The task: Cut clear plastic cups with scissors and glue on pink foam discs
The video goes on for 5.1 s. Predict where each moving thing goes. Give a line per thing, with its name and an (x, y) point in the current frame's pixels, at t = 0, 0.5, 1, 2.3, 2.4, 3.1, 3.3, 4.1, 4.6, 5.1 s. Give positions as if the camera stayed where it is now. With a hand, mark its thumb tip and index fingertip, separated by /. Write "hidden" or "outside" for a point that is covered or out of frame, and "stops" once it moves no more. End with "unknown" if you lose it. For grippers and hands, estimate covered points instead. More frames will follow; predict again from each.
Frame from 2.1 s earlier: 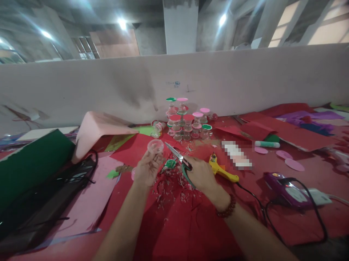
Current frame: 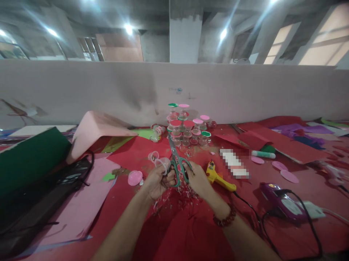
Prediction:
green-handled scissors: (176, 161) (177, 159) (176, 158) (182, 164) (182, 164) stops
small clear plastic cup: (162, 165) (159, 165) (161, 165) (165, 160) (163, 160) (159, 157) (160, 156) (160, 158) (163, 158) (164, 161)
left hand: (170, 161)/(172, 169) (167, 164)/(166, 169) (168, 165)/(170, 169) (170, 167)/(166, 154) (169, 164)/(165, 153) (163, 160)/(158, 151) (163, 161)/(158, 153) (165, 162)/(162, 153) (166, 161)/(163, 153) (170, 165)/(167, 154)
right hand: (183, 162)/(182, 172) (187, 162)/(186, 169) (176, 172)/(183, 153) (183, 171)/(182, 161) (182, 171)/(181, 163) (181, 172)/(182, 161) (182, 172)/(181, 161) (182, 172)/(181, 172) (182, 173)/(185, 160) (184, 172)/(181, 165)

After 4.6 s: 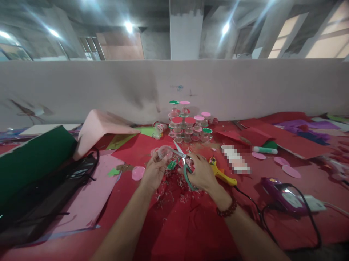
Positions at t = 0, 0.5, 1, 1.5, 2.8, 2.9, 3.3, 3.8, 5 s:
green-handled scissors: (185, 160) (185, 161) (190, 157) (184, 161) (182, 166) (181, 167) (185, 176) stops
small clear plastic cup: (165, 154) (166, 157) (167, 154) (165, 155) (165, 156) (166, 156) (175, 160) (176, 163) (184, 161)
left hand: (168, 157)/(165, 149) (172, 160)/(169, 150) (169, 158)/(167, 149) (169, 158)/(164, 149) (172, 160)/(167, 148) (173, 161)/(169, 150) (179, 167)/(176, 150) (177, 167)/(177, 153) (176, 161)/(176, 164)
right hand: (184, 168)/(186, 156) (186, 168)/(183, 160) (187, 164)/(187, 157) (182, 168)/(182, 159) (187, 172)/(183, 165) (187, 173)/(183, 165) (183, 160)/(179, 157) (185, 162)/(182, 161) (181, 166)/(183, 153)

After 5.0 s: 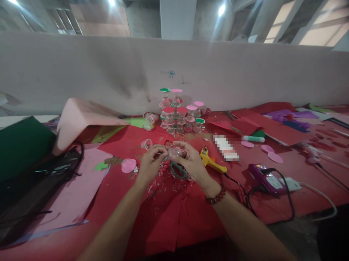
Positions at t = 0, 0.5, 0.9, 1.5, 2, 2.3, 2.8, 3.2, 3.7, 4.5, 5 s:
small clear plastic cup: (174, 152) (172, 151) (172, 151) (174, 151) (166, 149) (167, 153) (172, 155) (169, 160) (169, 160) (167, 161) (170, 153)
left hand: (167, 153)/(167, 155) (164, 151)/(164, 154) (163, 150)/(163, 154) (161, 148)/(162, 151) (164, 151)/(165, 144) (163, 152)/(166, 146) (167, 152)/(169, 149) (164, 152)/(165, 156) (170, 156)/(171, 155) (164, 151)/(165, 154) (168, 154)/(171, 147)
right hand: (171, 157)/(174, 144) (170, 158)/(177, 143) (171, 156)/(170, 157) (178, 149)/(175, 152) (170, 159)/(166, 155) (177, 150)/(176, 152) (176, 154)/(173, 151) (174, 157)/(169, 153) (174, 162)/(168, 157) (174, 158)/(170, 157) (180, 148)/(177, 151)

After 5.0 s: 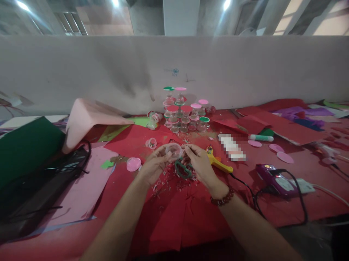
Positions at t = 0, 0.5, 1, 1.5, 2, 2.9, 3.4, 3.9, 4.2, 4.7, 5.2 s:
green-handled scissors: (181, 167) (181, 167) (181, 167) (177, 160) (180, 151) (178, 149) (177, 150) stops
small clear plastic cup: (174, 152) (172, 151) (172, 149) (159, 144) (154, 141) (157, 144) (154, 144) (153, 143) (154, 143) (156, 143) (159, 143)
left hand: (173, 153)/(176, 146) (173, 155)/(171, 145) (172, 154)/(168, 142) (159, 144)/(157, 139) (154, 143)/(149, 139) (151, 143)/(155, 138) (149, 142)/(152, 137) (147, 142)/(154, 138) (149, 141)/(153, 138) (151, 142)/(154, 137) (160, 146)/(158, 139)
right hand: (184, 147)/(182, 150) (180, 152)/(179, 155) (181, 151)/(181, 155) (184, 166)/(181, 160) (181, 159)/(180, 150) (184, 157)/(179, 144) (184, 157)/(178, 145) (182, 159)/(176, 147) (181, 160)/(175, 152) (177, 161)/(178, 147) (179, 160)/(179, 147)

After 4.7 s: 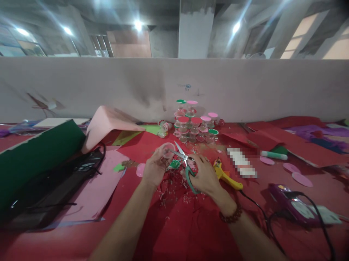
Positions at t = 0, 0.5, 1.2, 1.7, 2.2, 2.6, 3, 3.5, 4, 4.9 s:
green-handled scissors: (187, 161) (187, 161) (189, 163) (193, 159) (189, 161) (195, 158) (189, 160) (189, 161) (188, 162) (187, 164)
small clear plastic cup: (167, 151) (171, 151) (168, 154) (172, 156) (176, 158) (180, 161) (170, 154) (172, 156) (172, 158) (165, 155)
left hand: (163, 149)/(166, 145) (172, 154)/(170, 147) (166, 149)/(169, 152) (175, 155)/(177, 154) (178, 163)/(179, 157) (177, 164)/(182, 158) (171, 156)/(173, 149) (178, 161)/(176, 155) (178, 164)/(176, 157) (170, 161)/(168, 152)
right hand: (186, 170)/(188, 156) (188, 169)/(189, 157) (188, 170)/(186, 159) (188, 166)/(190, 154) (192, 170)/(189, 157) (193, 165)/(191, 159) (187, 169)/(188, 156) (191, 170)/(189, 156) (191, 170)/(187, 158) (188, 170)/(185, 157)

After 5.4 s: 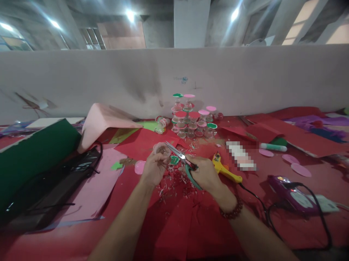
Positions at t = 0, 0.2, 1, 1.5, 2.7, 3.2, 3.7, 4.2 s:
green-handled scissors: (184, 160) (185, 164) (184, 164) (184, 166) (188, 172) stops
small clear plastic cup: (162, 152) (161, 152) (166, 156) (172, 159) (179, 162) (180, 160) (181, 155) (181, 155)
left hand: (167, 157)/(166, 148) (166, 158)/(166, 149) (173, 151)/(169, 156) (177, 152)/(177, 160) (183, 156)/(185, 158) (183, 157)/(184, 156) (176, 151)/(180, 150) (178, 153)/(181, 149)
right hand: (185, 167)/(182, 161) (182, 168)/(182, 170) (187, 168)/(184, 163) (186, 166)/(186, 165) (188, 161)/(183, 162) (188, 160)/(184, 161) (193, 152)/(191, 160) (183, 162)/(183, 147)

